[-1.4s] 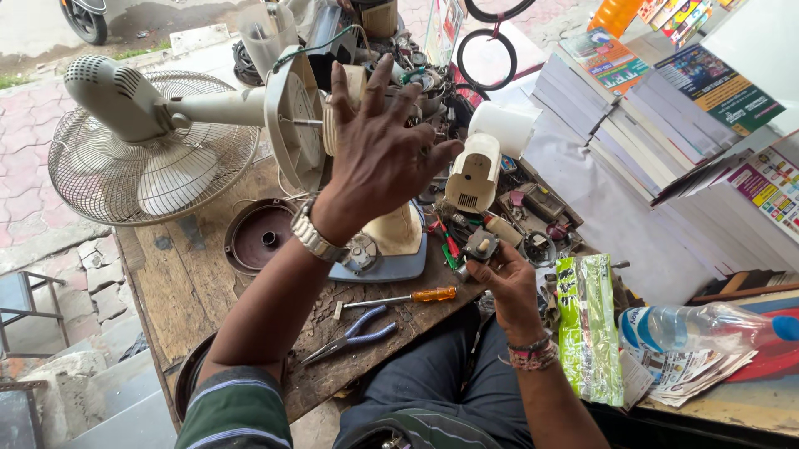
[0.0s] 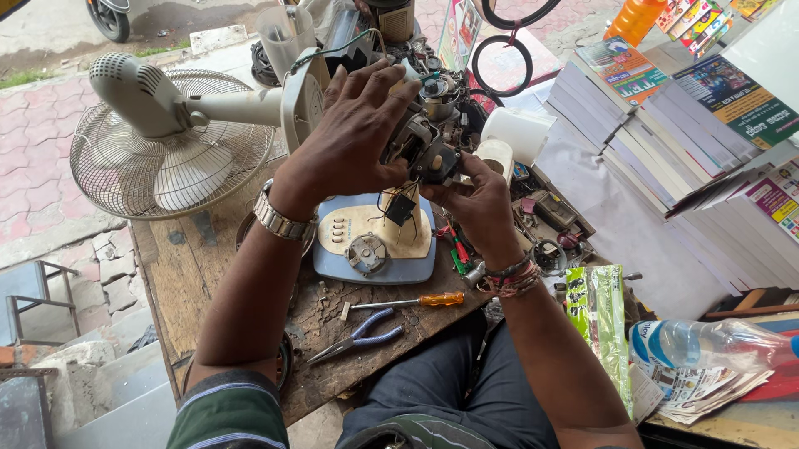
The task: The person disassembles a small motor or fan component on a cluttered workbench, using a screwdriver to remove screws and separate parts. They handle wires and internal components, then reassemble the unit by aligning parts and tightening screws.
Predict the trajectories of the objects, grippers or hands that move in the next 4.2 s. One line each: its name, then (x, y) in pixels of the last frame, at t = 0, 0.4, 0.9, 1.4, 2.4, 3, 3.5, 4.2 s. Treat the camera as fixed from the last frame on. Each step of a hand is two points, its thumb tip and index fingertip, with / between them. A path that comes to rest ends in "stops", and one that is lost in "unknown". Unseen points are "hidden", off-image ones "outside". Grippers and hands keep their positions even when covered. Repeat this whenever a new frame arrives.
small dark gearbox with cream knob: (437, 162) (436, 157) (435, 138) (435, 134) (415, 94) (409, 74) (405, 68) (405, 47)
orange-handled screwdriver: (421, 301) (421, 301) (421, 301) (421, 301) (421, 291) (442, 275) (471, 259) (554, 81)
cream table fan with blue base and exposed motor: (397, 156) (400, 151) (401, 143) (405, 141) (386, 125) (380, 116) (381, 110) (382, 99)
left hand: (398, 172)/(408, 77) (401, 170)/(401, 70) (435, 177)/(398, 51) (439, 168)/(417, 46) (404, 137)/outside (391, 101)/outside (395, 95)/outside (393, 73)/outside
right hand: (424, 190)/(434, 157) (421, 187)/(428, 155) (413, 171)/(429, 148) (457, 138)/(442, 128) (448, 297)/(447, 273) (464, 280)/(460, 257) (466, 258)/(466, 247) (551, 143)/(564, 137)

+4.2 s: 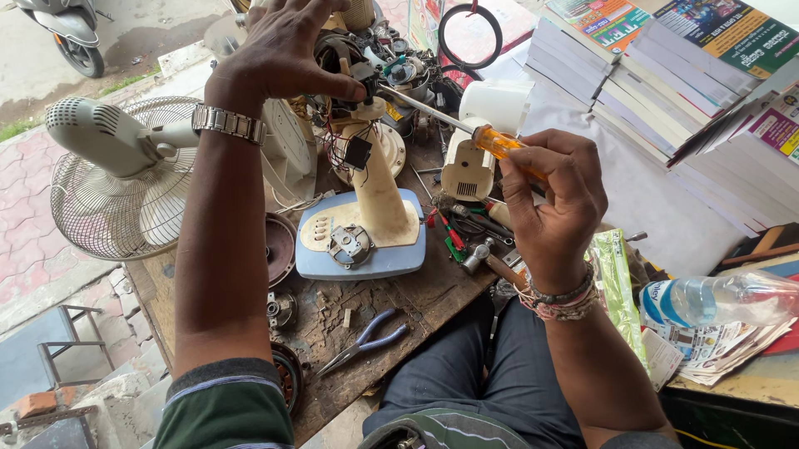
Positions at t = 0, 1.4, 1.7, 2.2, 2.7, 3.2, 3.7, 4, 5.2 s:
small dark gearbox with cream knob: (362, 75) (363, 71) (364, 69) (366, 72) (375, 82) stops
orange-handled screwdriver: (476, 133) (471, 121) (480, 117) (484, 121) (478, 148) (470, 154) (486, 145) (487, 145) (490, 132)
left hand: (355, 102)/outside (354, 98)/outside (356, 98)/outside (361, 104)/outside (371, 108)/(350, 6) (375, 109)/(353, 9) (371, 112)/(353, 9) stops
right hand: (506, 158)/(515, 153) (495, 151)/(516, 126) (529, 147)/(545, 120) (536, 120)/(552, 112) (534, 142)/(573, 111) (532, 155)/(560, 125) (548, 138)/(561, 121) (534, 155)/(571, 118) (532, 142)/(563, 114)

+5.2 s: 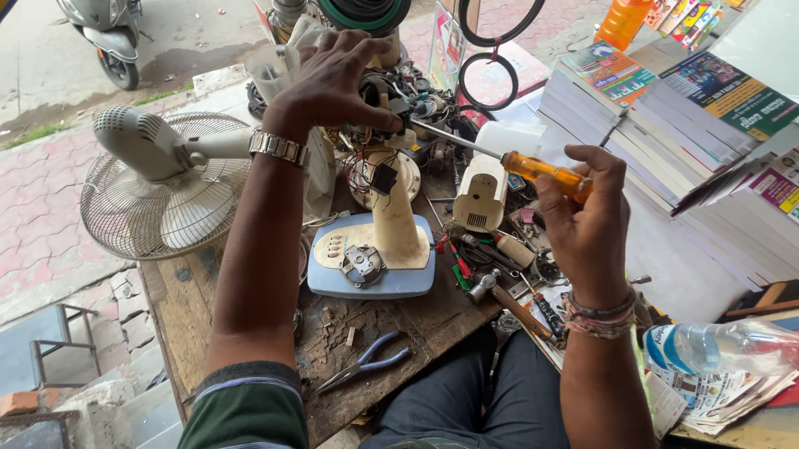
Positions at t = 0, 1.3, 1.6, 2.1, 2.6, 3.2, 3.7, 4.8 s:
small dark gearbox with cream knob: (399, 109) (402, 112) (404, 113) (405, 117) (408, 118) (410, 122) (408, 125) (411, 129)
orange-handled screwdriver: (504, 158) (509, 164) (506, 164) (507, 171) (515, 169) (512, 171) (515, 171) (516, 179)
cream table fan with blue base and exposed motor: (381, 141) (379, 145) (379, 146) (381, 149) (385, 148) (383, 151) (381, 154) (382, 159)
left hand: (392, 133)/(383, 43) (397, 137)/(385, 49) (399, 137)/(386, 52) (402, 140)/(386, 54) (404, 143)/(391, 56) (405, 147)/(390, 56) (405, 148)/(389, 58) (407, 155)/(392, 64)
right hand: (539, 174)/(569, 152) (559, 172)/(573, 159) (548, 175)/(565, 164) (551, 183)/(565, 172) (568, 179)/(575, 172) (561, 180)/(576, 168) (558, 181)/(570, 174) (557, 189)/(571, 182)

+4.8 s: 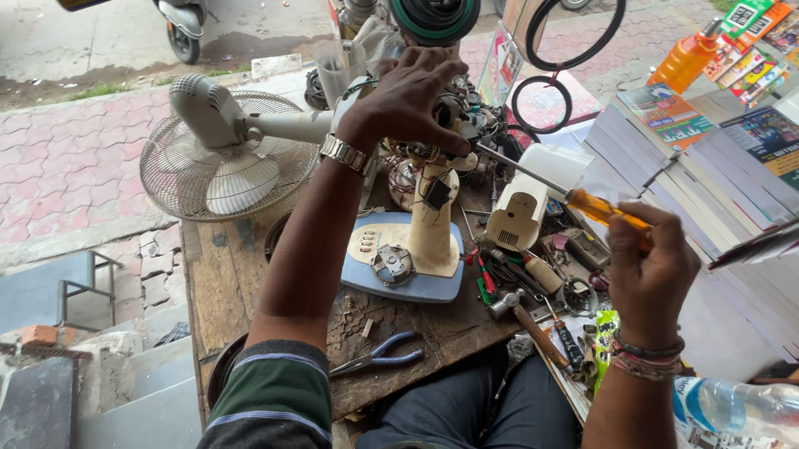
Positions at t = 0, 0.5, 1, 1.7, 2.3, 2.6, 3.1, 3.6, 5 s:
small dark gearbox with cream knob: (468, 132) (468, 138) (470, 160) (473, 196) (473, 195) (474, 195) (476, 195) (492, 172) (492, 172)
orange-handled screwdriver: (569, 196) (568, 204) (571, 232) (564, 292) (573, 278) (569, 271) (554, 287) (502, 358) (463, 291)
cream table fan with blue base and exposed motor: (433, 157) (432, 160) (437, 172) (445, 188) (444, 189) (446, 191) (446, 191) (444, 176) (444, 176)
left hand: (461, 157)/(460, 67) (459, 163)/(460, 71) (463, 189)/(466, 86) (469, 228)/(472, 123) (472, 225)/(470, 121) (475, 224)/(472, 120) (478, 228)/(474, 111) (346, 228)/(337, 215) (404, 294)/(408, 291)
right hand: (612, 212)/(626, 207) (620, 219)/(622, 217) (607, 264)/(625, 247) (565, 325)/(584, 302) (573, 295)/(596, 271) (587, 289)/(579, 277) (581, 305)/(551, 316) (514, 373)/(493, 377) (461, 326)/(460, 307)

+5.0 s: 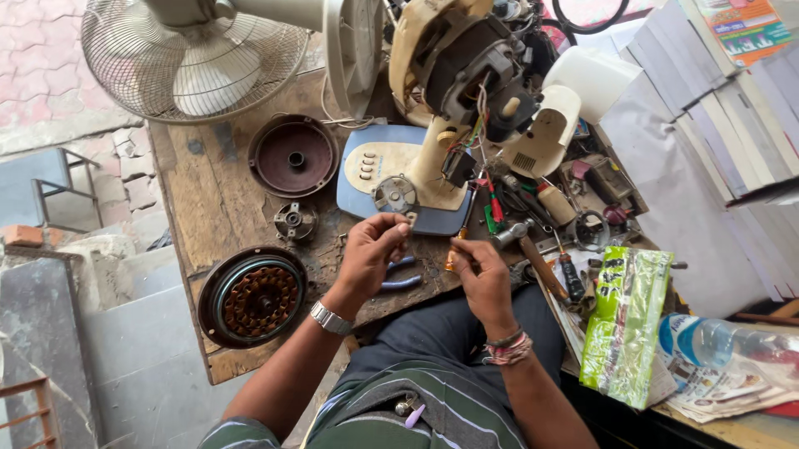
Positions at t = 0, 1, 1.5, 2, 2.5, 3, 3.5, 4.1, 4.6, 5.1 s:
orange-handled screwdriver: (461, 234) (497, 257) stops
cream table fan with blue base and exposed motor: (456, 106) (456, 106) (456, 106) (464, 80) (473, 79) stops
black capacitor with wires: (459, 167) (462, 164) (588, 133) (605, 110) hidden hidden hidden hidden hidden hidden
tiny metal clip: (411, 218) (429, 175) (403, 120) (413, 130) (431, 156) (418, 188) (439, 153) (444, 144) (450, 150) (448, 155)
left hand: (402, 229)/(406, 225) (416, 188)/(420, 177) (402, 142)/(403, 131) (423, 133)/(426, 122) (430, 174)/(431, 160) (410, 191)/(415, 181) (415, 156)/(426, 154) (418, 148)/(429, 143) (425, 158)/(437, 154) (423, 164)/(432, 159)
right hand: (454, 259)/(455, 241) (472, 171)/(482, 153) (597, 142)/(609, 119) (612, 115)/(626, 90) (562, 146)/(585, 130) (464, 164)/(451, 166) (476, 169)/(479, 148) (472, 162)/(473, 146) (464, 165)/(474, 160) (468, 163)/(473, 151)

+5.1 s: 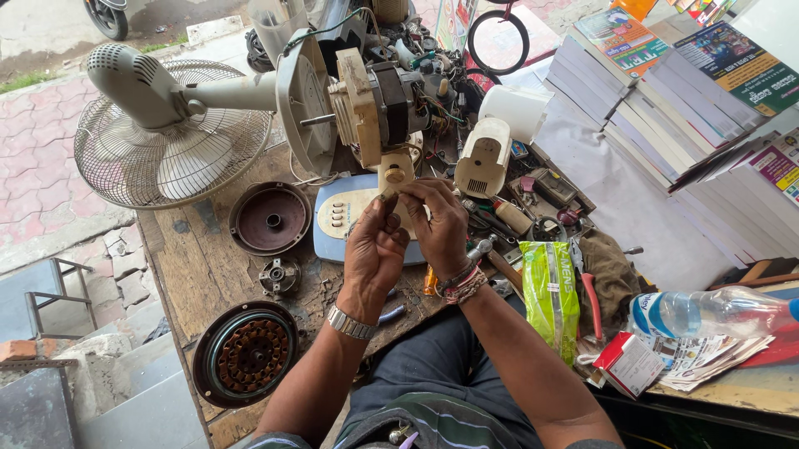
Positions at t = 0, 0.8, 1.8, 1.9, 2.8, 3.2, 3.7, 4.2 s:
tiny metal clip: (390, 193) (403, 194) (394, 181) (395, 181) (394, 175) (403, 173) (416, 168) (413, 173)
left hand: (373, 204)/(381, 199) (394, 189)/(404, 190) (384, 182)/(396, 177) (385, 182)/(396, 176) (390, 177)/(395, 178) (395, 171)/(395, 168) (406, 176)/(410, 165) (405, 178)/(408, 165)
right hand: (404, 196)/(406, 186) (420, 196)/(417, 189) (411, 197)/(406, 184) (413, 194)/(409, 183) (419, 179)/(419, 173) stops

